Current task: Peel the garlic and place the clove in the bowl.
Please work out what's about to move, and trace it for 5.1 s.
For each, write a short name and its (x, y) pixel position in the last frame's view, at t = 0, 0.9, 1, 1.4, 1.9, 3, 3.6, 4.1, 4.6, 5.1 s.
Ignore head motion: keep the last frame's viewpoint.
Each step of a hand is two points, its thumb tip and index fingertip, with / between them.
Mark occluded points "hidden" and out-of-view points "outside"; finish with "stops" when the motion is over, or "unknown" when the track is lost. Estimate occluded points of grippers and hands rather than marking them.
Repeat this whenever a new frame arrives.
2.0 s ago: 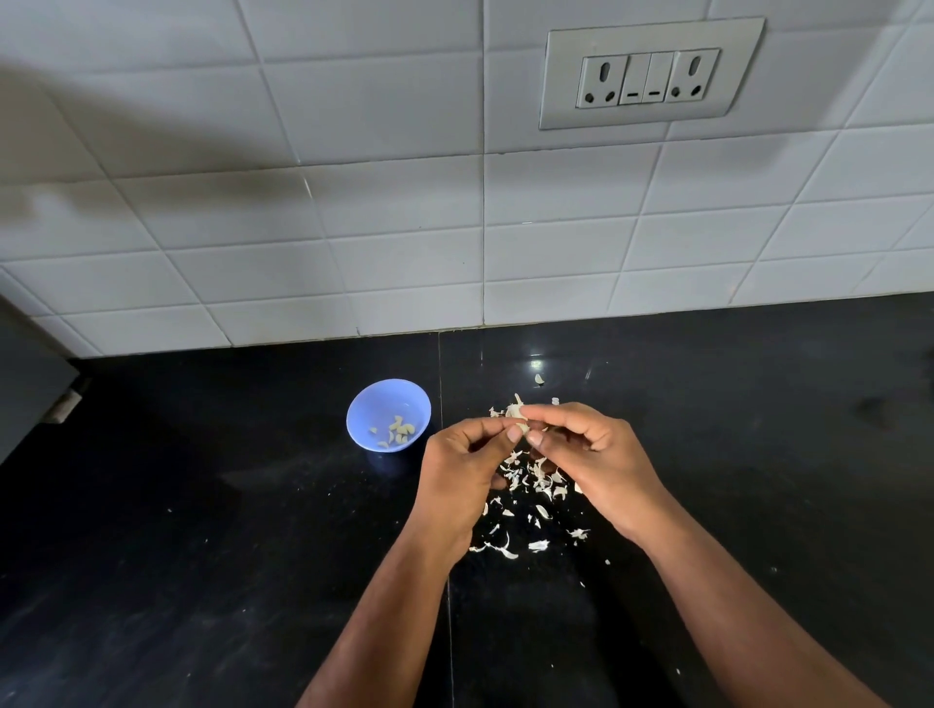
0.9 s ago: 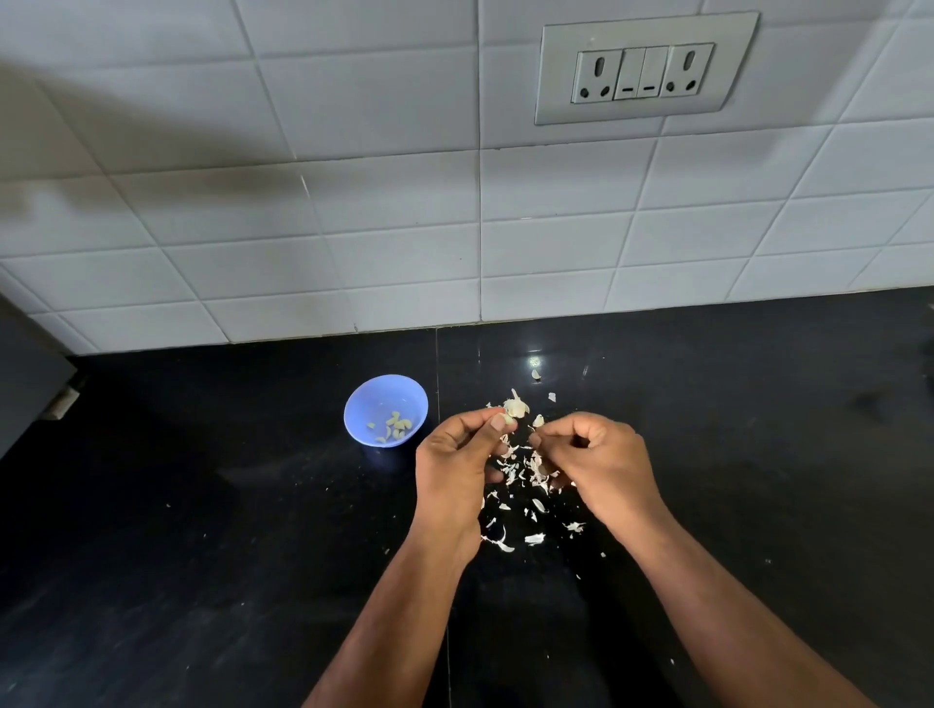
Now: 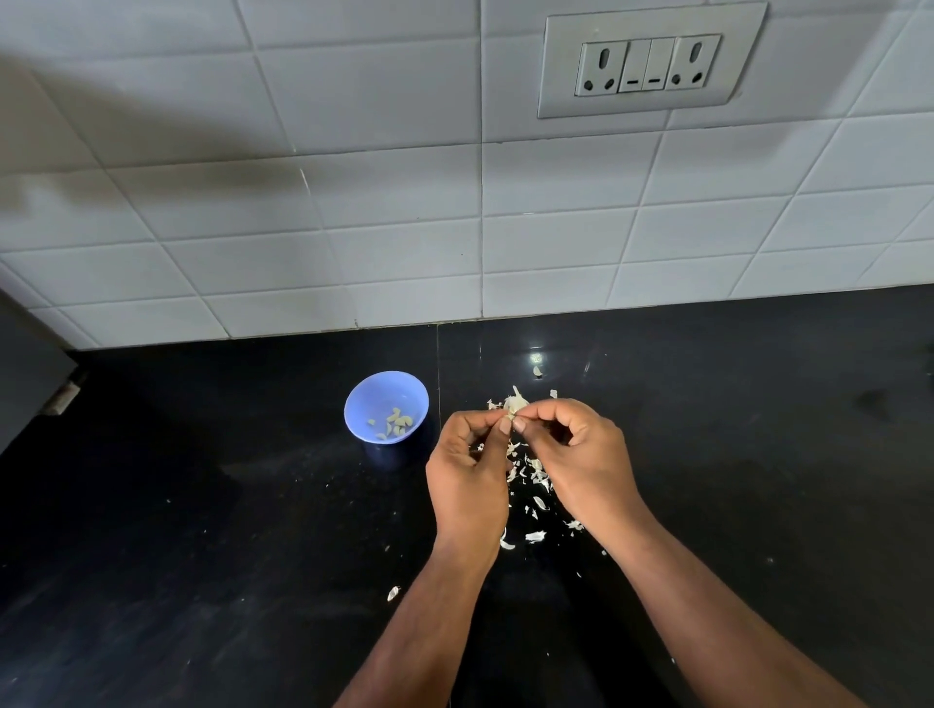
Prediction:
small garlic clove: (511, 419) (513, 421) (516, 424) (538, 419) (529, 420) (520, 423) (528, 412) (526, 419) (524, 424) (514, 426)
left hand: (502, 425)/(504, 419) (507, 423)/(513, 414) (509, 425)/(514, 418) (499, 425)/(504, 419) (521, 437)/(512, 438) (507, 425)/(508, 427) (496, 423)/(494, 460) (516, 422)/(521, 422) (513, 422)/(525, 427) (504, 429)/(507, 441)
right hand: (518, 422)/(517, 416) (514, 429)/(512, 411) (517, 429)/(513, 417) (540, 424)/(537, 404) (536, 423)/(533, 414) (529, 432)/(519, 423) (538, 419)/(527, 416) (530, 417)/(519, 427) (532, 419)/(519, 432) (523, 425)/(509, 438)

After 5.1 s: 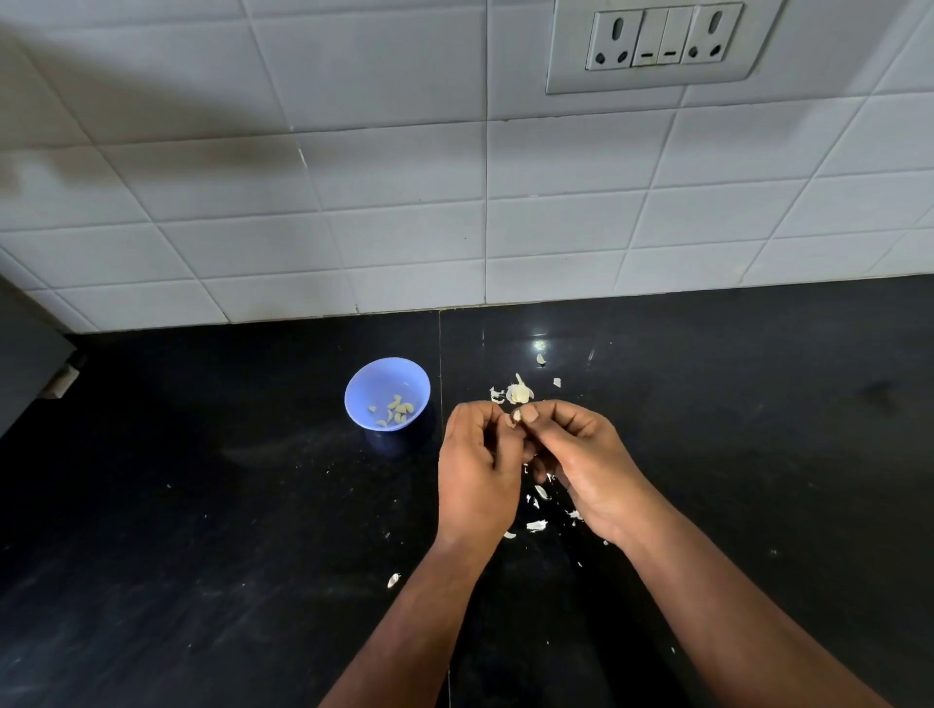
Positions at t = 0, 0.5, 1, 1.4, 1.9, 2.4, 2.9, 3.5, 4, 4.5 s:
left hand: (506, 419)/(509, 431) (513, 426)/(514, 411) (509, 426)/(510, 419) (509, 421)/(512, 425) (507, 424)/(511, 432) (495, 415)/(479, 417) (519, 419)/(514, 418) (511, 420)/(509, 422) (509, 424)/(515, 429) (503, 420)/(517, 429)
right hand: (525, 415)/(511, 428) (526, 414)/(511, 432) (523, 425)/(516, 410) (522, 434)/(514, 417) (526, 434)/(511, 404) (529, 423)/(515, 400) (529, 423)/(516, 412) (521, 426)/(506, 408) (523, 418)/(512, 413) (526, 419)/(510, 410)

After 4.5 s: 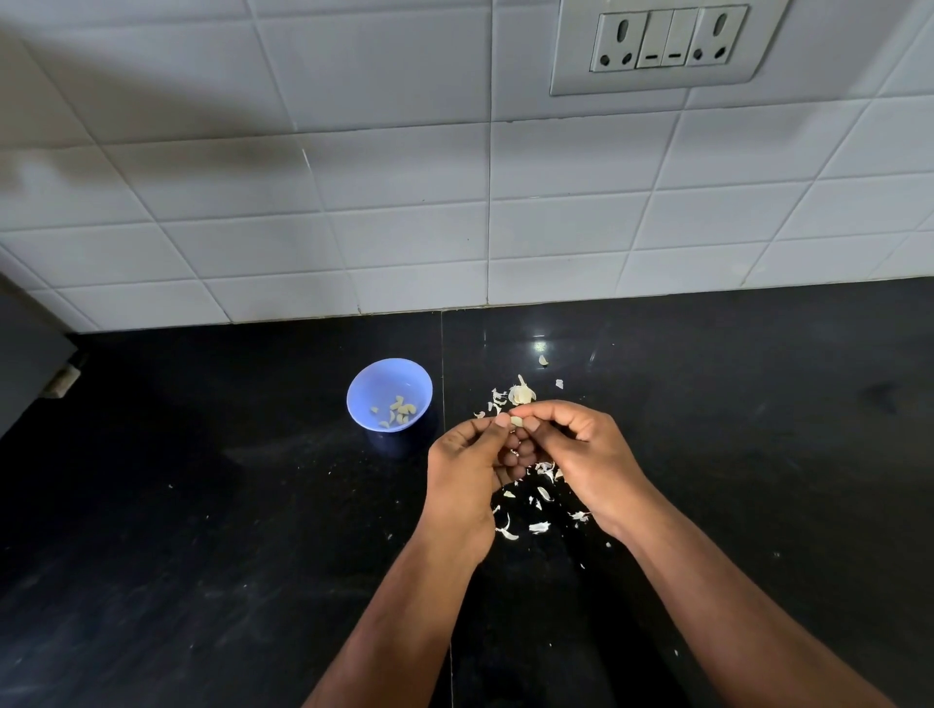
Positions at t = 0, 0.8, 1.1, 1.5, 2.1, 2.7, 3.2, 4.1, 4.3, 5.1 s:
left hand: (506, 422)/(520, 430) (512, 420)/(515, 420) (513, 420)/(519, 423) (512, 433)/(518, 430) (509, 416)/(523, 444) (511, 429)/(509, 446) (503, 437)/(521, 442) (501, 431)/(493, 475) (502, 429)/(520, 439) (522, 431)/(522, 418)
right hand: (530, 420)/(514, 412) (523, 421)/(516, 409) (523, 418)/(511, 389) (530, 413)/(511, 404) (538, 408)/(528, 401) (526, 429)/(515, 424) (523, 427)/(510, 424) (530, 437)/(527, 414) stops

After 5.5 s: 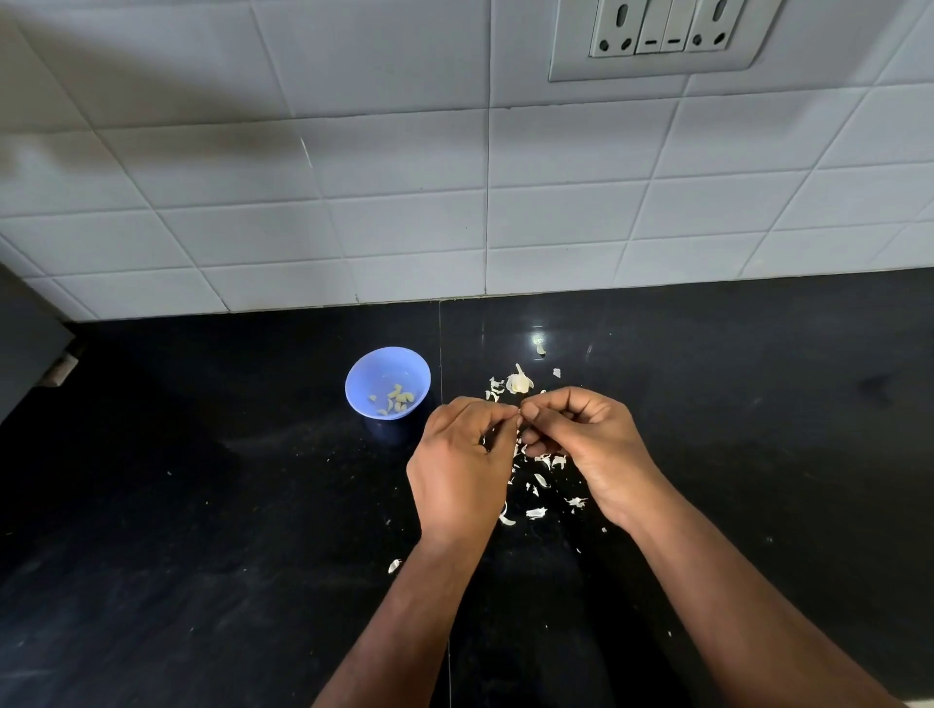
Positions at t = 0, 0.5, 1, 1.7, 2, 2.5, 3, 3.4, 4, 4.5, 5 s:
small garlic clove: (520, 410) (515, 413) (523, 400) (521, 412) (520, 418) (518, 429) (520, 434) (506, 420) (502, 417) (490, 426) (421, 397)
left hand: (517, 416)/(513, 415) (516, 425)/(511, 425) (513, 409)/(517, 402) (511, 418)/(516, 418) (510, 421)/(511, 420) (509, 433)/(508, 435) (515, 435)/(515, 438) (499, 427)/(503, 430) (495, 426)/(499, 427) (488, 429)/(490, 431) (396, 441)/(417, 432)
right hand: (527, 409)/(522, 411) (524, 410)/(515, 414) (538, 397)/(517, 403) (531, 412)/(520, 386) (533, 420)/(516, 416) (526, 434)/(522, 427) (530, 431)/(527, 436) (520, 414)/(514, 413) (525, 412)/(526, 408) (500, 427)/(494, 418) (427, 399)/(431, 396)

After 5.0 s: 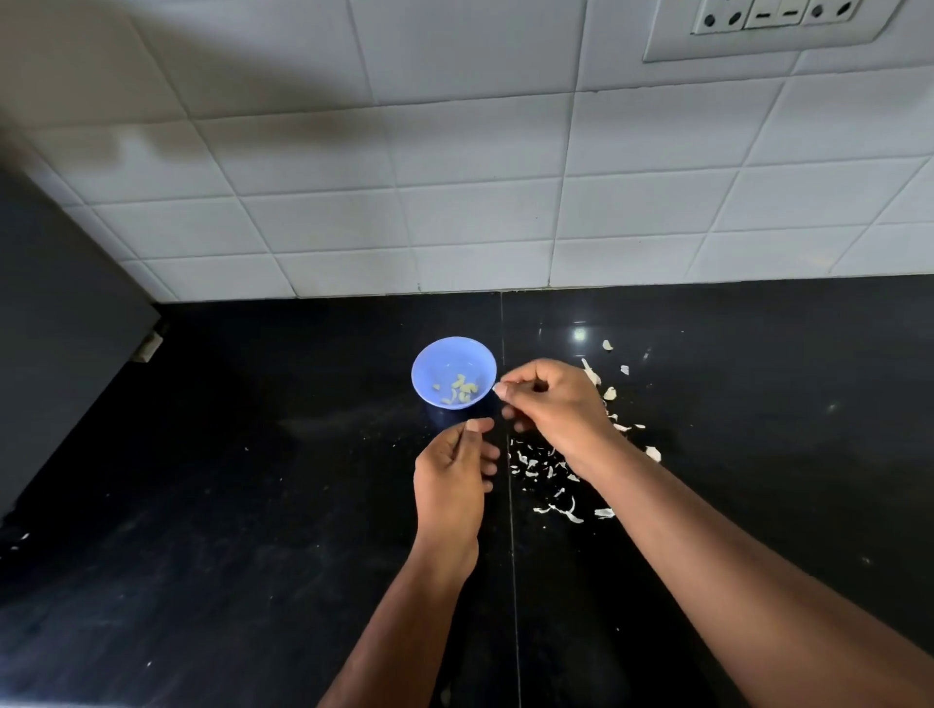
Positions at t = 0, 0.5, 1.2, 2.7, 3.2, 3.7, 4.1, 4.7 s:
left hand: (470, 432)/(492, 424) (482, 425)/(496, 430) (561, 420)/(566, 437) (612, 402)/(613, 399) (610, 402)/(609, 402) (600, 402)/(603, 403) (588, 395)/(593, 397) (623, 385)/(630, 391)
right hand: (501, 391)/(504, 388) (509, 360)/(491, 359) (615, 396)/(600, 382) (617, 396)/(607, 392) (611, 394)/(601, 393) (626, 400)/(629, 395) (650, 390)/(637, 395) (634, 390)/(625, 385)

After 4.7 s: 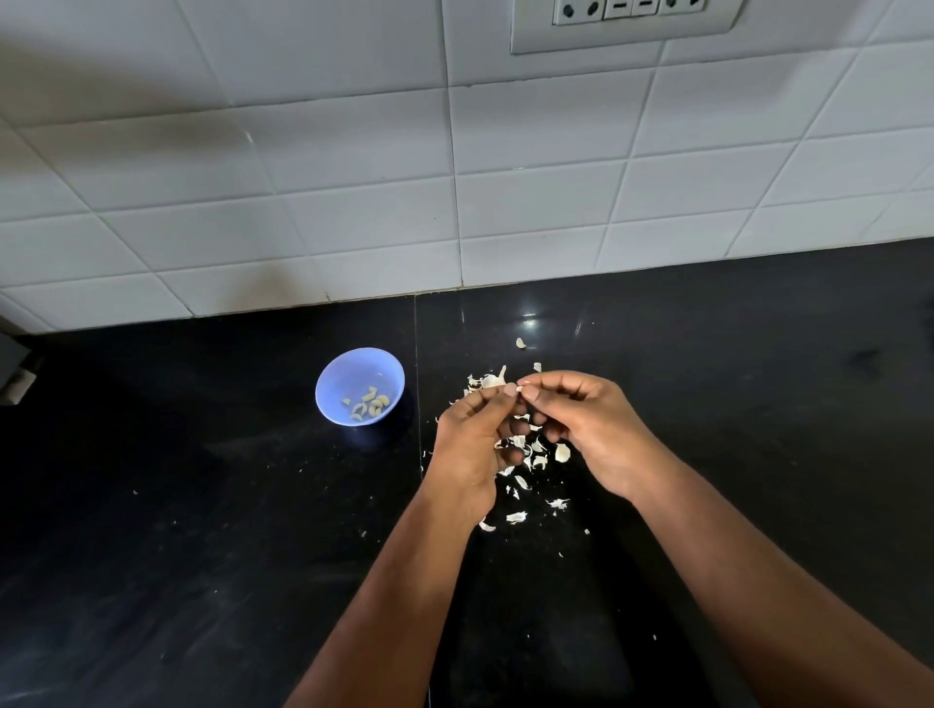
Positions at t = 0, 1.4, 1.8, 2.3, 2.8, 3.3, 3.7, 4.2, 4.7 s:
small garlic clove: (518, 388) (492, 394) (497, 393) (490, 402) (495, 399) (495, 412) (490, 427) stops
left hand: (517, 390)/(525, 395) (486, 402)/(492, 405) (477, 389)/(485, 428) (482, 399)/(496, 410) (488, 407)/(502, 417) (470, 424)/(486, 427) (485, 420)/(489, 425) (480, 421)/(487, 419) (461, 421)/(472, 420)
right hand: (526, 394)/(518, 389) (505, 398)/(495, 391) (507, 395)/(500, 386) (498, 409)/(489, 396) (495, 394)/(484, 390) (504, 421)/(500, 408) (500, 430)/(493, 425) (493, 426)/(490, 437) (496, 421)/(484, 435)

